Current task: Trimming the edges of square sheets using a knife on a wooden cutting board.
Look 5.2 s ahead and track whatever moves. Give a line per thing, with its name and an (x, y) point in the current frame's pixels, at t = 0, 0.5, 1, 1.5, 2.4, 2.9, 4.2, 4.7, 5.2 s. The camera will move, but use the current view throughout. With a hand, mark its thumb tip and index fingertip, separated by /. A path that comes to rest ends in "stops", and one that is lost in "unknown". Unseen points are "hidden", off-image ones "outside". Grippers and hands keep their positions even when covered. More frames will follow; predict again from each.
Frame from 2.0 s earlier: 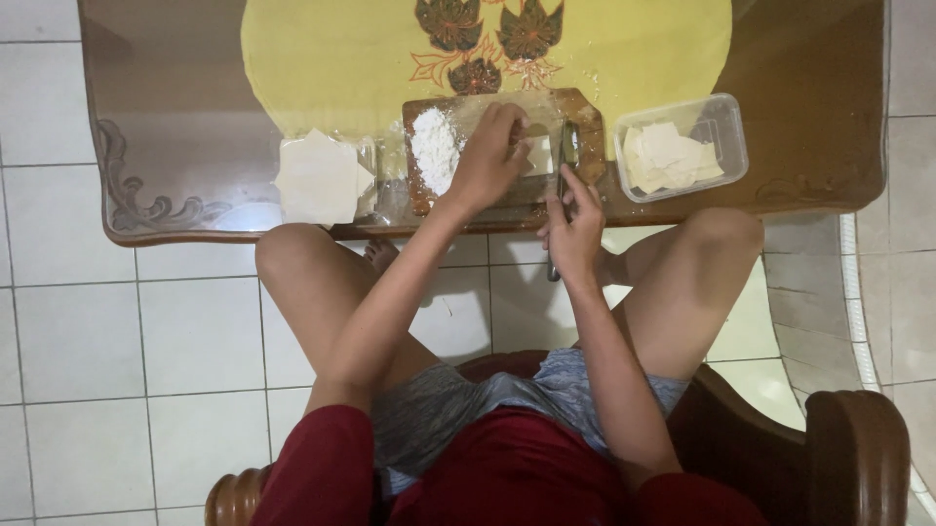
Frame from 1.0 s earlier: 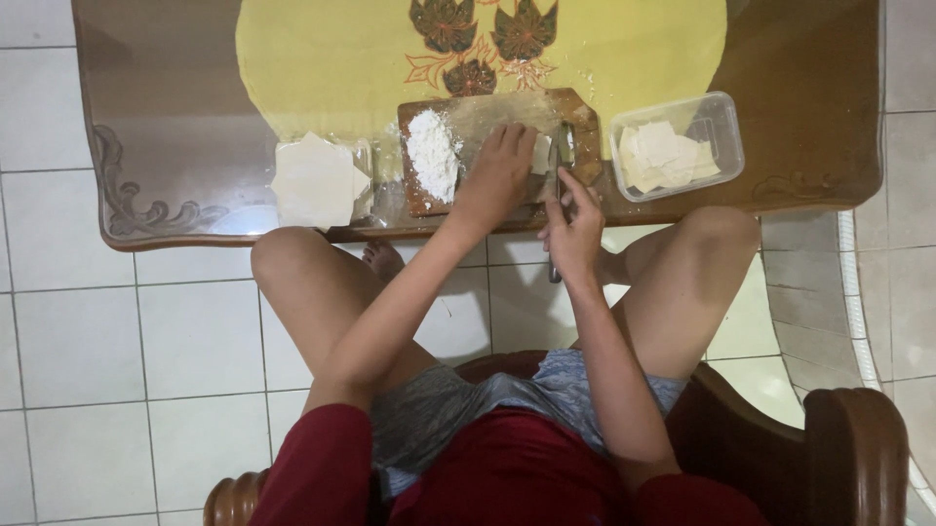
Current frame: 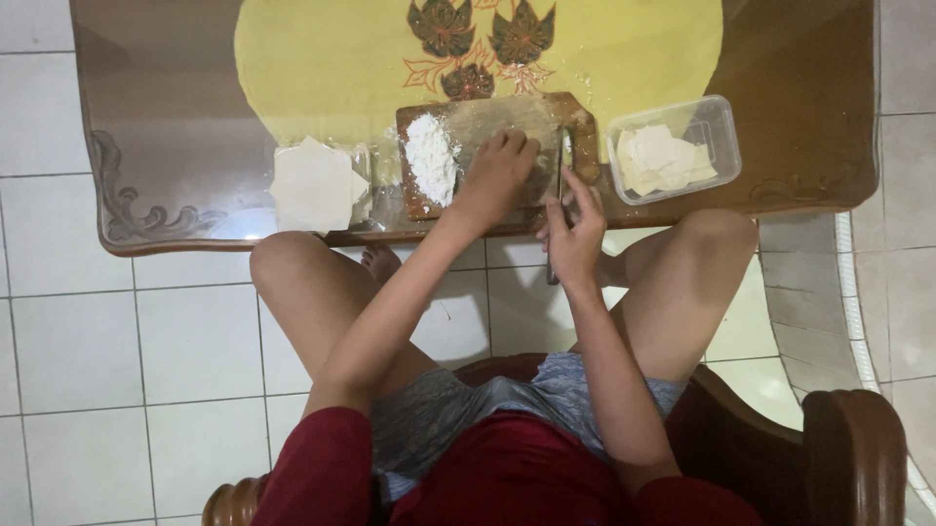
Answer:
dark-handled knife: (557, 202) (672, 186) (649, 152) (712, 167) (652, 157) (647, 160) (606, 199) (584, 165) (561, 157)
small stack of cut dough squares: (527, 168) (517, 175) (543, 185) (591, 167) hidden hidden hidden hidden hidden
large square dough sheet: (313, 187) (313, 187) (313, 187) (313, 187) (313, 187) (317, 187) (430, 181) (512, 168) (499, 155)
left hand: (532, 189)/(532, 158) (527, 176)/(519, 154) (552, 181)/(551, 158) (597, 156)/(604, 143) (344, 223)/(320, 185) (318, 208)/(268, 211) (384, 175)/(396, 182) (465, 157)/(488, 131) (463, 149)/(505, 138)
right hand: (555, 200)/(564, 169) (645, 186)/(705, 125) (623, 208)/(668, 125) (665, 188)/(769, 128) (633, 200)/(669, 120) (618, 207)/(668, 116) (574, 188)/(635, 125) (550, 185)/(606, 104) (530, 184)/(587, 94)

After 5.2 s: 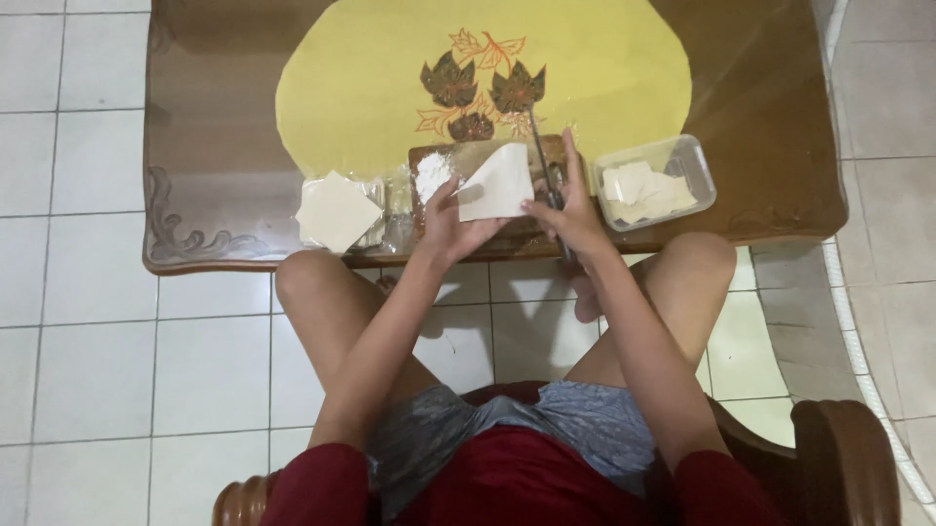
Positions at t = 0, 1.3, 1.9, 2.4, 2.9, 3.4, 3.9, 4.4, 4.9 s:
dark-handled knife: (548, 183) (494, 223) (506, 192) (509, 190) (506, 191) (495, 201) (490, 205) (498, 199) (506, 185)
large square dough sheet: (496, 184) (484, 184) (476, 181) (479, 182) (483, 183) (478, 184) stops
left hand: (464, 177)/(501, 169) (472, 194)/(481, 173) (472, 183)/(480, 169) (479, 187)/(488, 172) (487, 186)/(496, 177) (486, 186)/(496, 179) (485, 182)/(498, 172) (478, 183)/(488, 174) (477, 185)/(487, 179)
right hand: (522, 205)/(568, 131) (491, 220)/(486, 175) (508, 201)/(511, 159) (509, 196)/(519, 152) (508, 200)/(524, 155) (496, 205)/(512, 161) (492, 210)/(505, 169) (500, 196)/(514, 146) (505, 188)/(521, 143)

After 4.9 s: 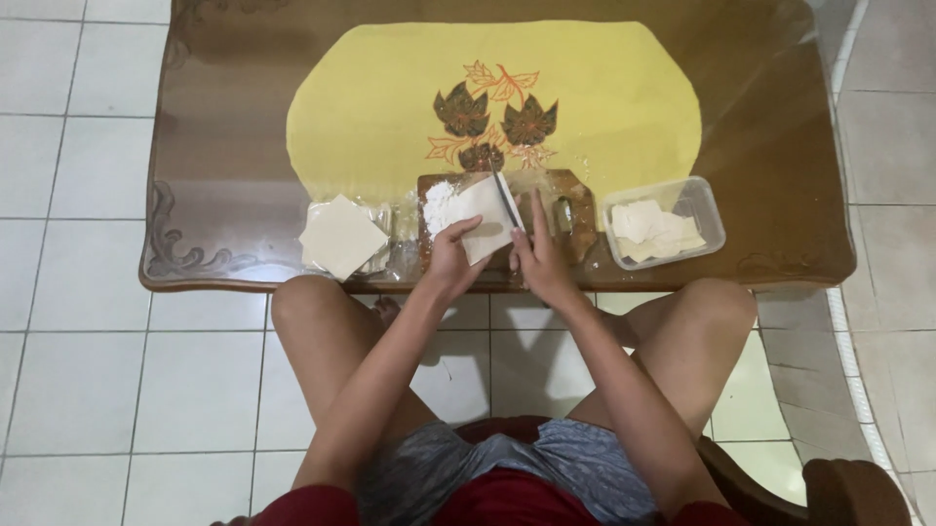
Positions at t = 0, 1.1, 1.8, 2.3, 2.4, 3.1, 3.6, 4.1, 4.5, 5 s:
dark-handled knife: (516, 221) (502, 230) (497, 235) (498, 238) (514, 228) (504, 240) (521, 226) (524, 226) (521, 229) (504, 244)
left hand: (486, 218)/(495, 211) (500, 217)/(510, 216) (494, 212)/(505, 209) (481, 184)/(492, 181) (475, 203)/(484, 201) (487, 207)/(501, 207) (480, 209)/(495, 208) (483, 205)/(499, 204) (484, 212)/(500, 207) (488, 219)/(503, 216)
right hand: (515, 224)/(533, 180) (506, 238)/(523, 197) (504, 247)/(518, 205) (501, 248)/(516, 201) (516, 235)/(532, 188) (509, 245)/(522, 199) (525, 231)/(544, 188) (524, 228)/(545, 180) (523, 232)/(540, 185) (508, 246)/(522, 206)

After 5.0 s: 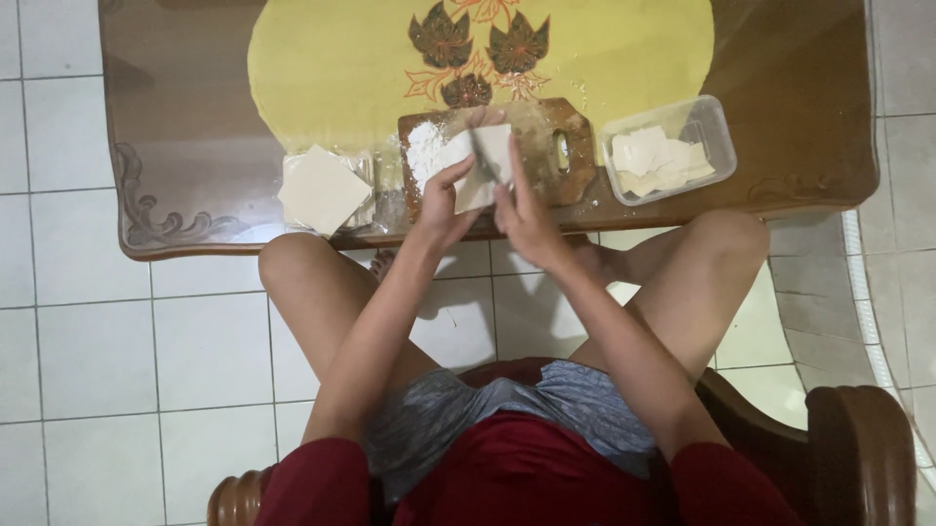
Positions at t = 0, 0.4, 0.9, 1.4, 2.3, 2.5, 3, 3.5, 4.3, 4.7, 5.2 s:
dark-handled knife: (494, 183) (504, 177) (509, 168) (531, 167) (501, 171) (482, 185) (496, 177) (510, 164) (502, 171) (505, 172) (512, 199)
large square dough sheet: (477, 167) (480, 165) (478, 167) (474, 173) (479, 166) (480, 166) (477, 166) (473, 167) (472, 172) (473, 173) (464, 182)
left hand: (476, 156)/(494, 151) (470, 152)/(483, 127) (467, 146)/(485, 130) (452, 134)/(480, 113) (477, 171)/(491, 158) (478, 173)/(491, 160) (474, 171)/(489, 153) (472, 175)/(487, 159) (480, 157)/(497, 142) (473, 164)/(488, 152) (431, 133)/(462, 114)
right hand: (499, 184)/(512, 139) (501, 176)/(518, 126) (511, 168)/(530, 116) (503, 185)/(543, 115) (502, 169)/(529, 118) (484, 191)/(500, 142) (498, 175)/(517, 125) (507, 165)/(531, 118) (511, 172)/(529, 122) (517, 161)/(538, 113) (482, 207)/(519, 126)

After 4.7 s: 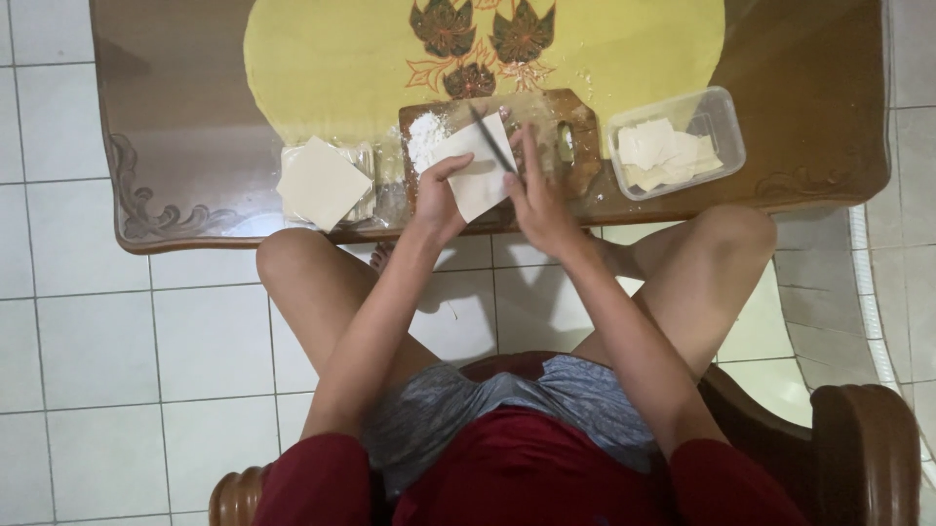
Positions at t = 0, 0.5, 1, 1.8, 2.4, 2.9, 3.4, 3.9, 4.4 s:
dark-handled knife: (506, 167) (514, 194) (503, 193) (490, 177) (506, 171) (494, 176) (494, 173) (523, 153) (549, 157)
left hand: (474, 158)/(489, 145) (431, 125)/(462, 106) (467, 161)/(490, 155) (479, 193)/(491, 157) (476, 182)/(493, 125) (476, 188)/(488, 154) (474, 178)/(489, 139) (476, 172)/(492, 139) (450, 142)/(480, 129)
right hand: (519, 155)/(541, 105) (483, 203)/(521, 119) (478, 194)/(513, 123) (495, 174)/(515, 121) (507, 169)/(534, 114) (494, 178)/(514, 126) (495, 174)/(516, 122) (521, 156)/(546, 102) (513, 172)/(564, 99)

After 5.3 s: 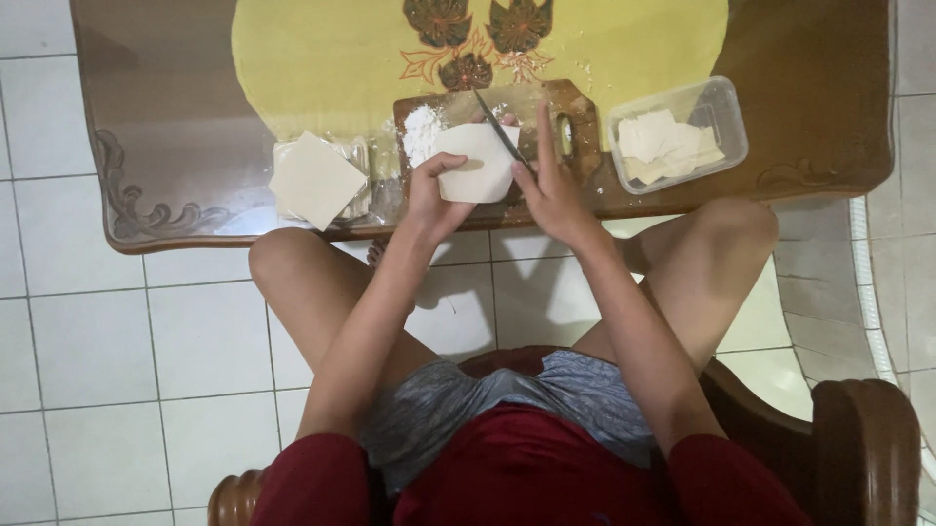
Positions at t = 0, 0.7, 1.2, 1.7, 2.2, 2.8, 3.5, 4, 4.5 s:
dark-handled knife: (516, 155) (521, 144) (516, 152) (495, 171) (504, 166) (545, 144) (526, 167) (480, 179) (509, 161)
left hand: (470, 156)/(481, 124) (472, 159)/(487, 136) (470, 149)/(486, 116) (471, 155)/(484, 134) (465, 161)/(476, 139) (470, 149)/(481, 131) (396, 123)/(470, 103) (456, 161)/(474, 152) (465, 159)/(476, 148)
right hand: (516, 159)/(542, 100) (520, 149)/(543, 96) (516, 152)/(543, 98) (496, 181)/(513, 122) (509, 170)/(526, 115) (534, 142)/(564, 84) (483, 191)/(540, 110) (481, 187)/(502, 129) (501, 160)/(527, 102)

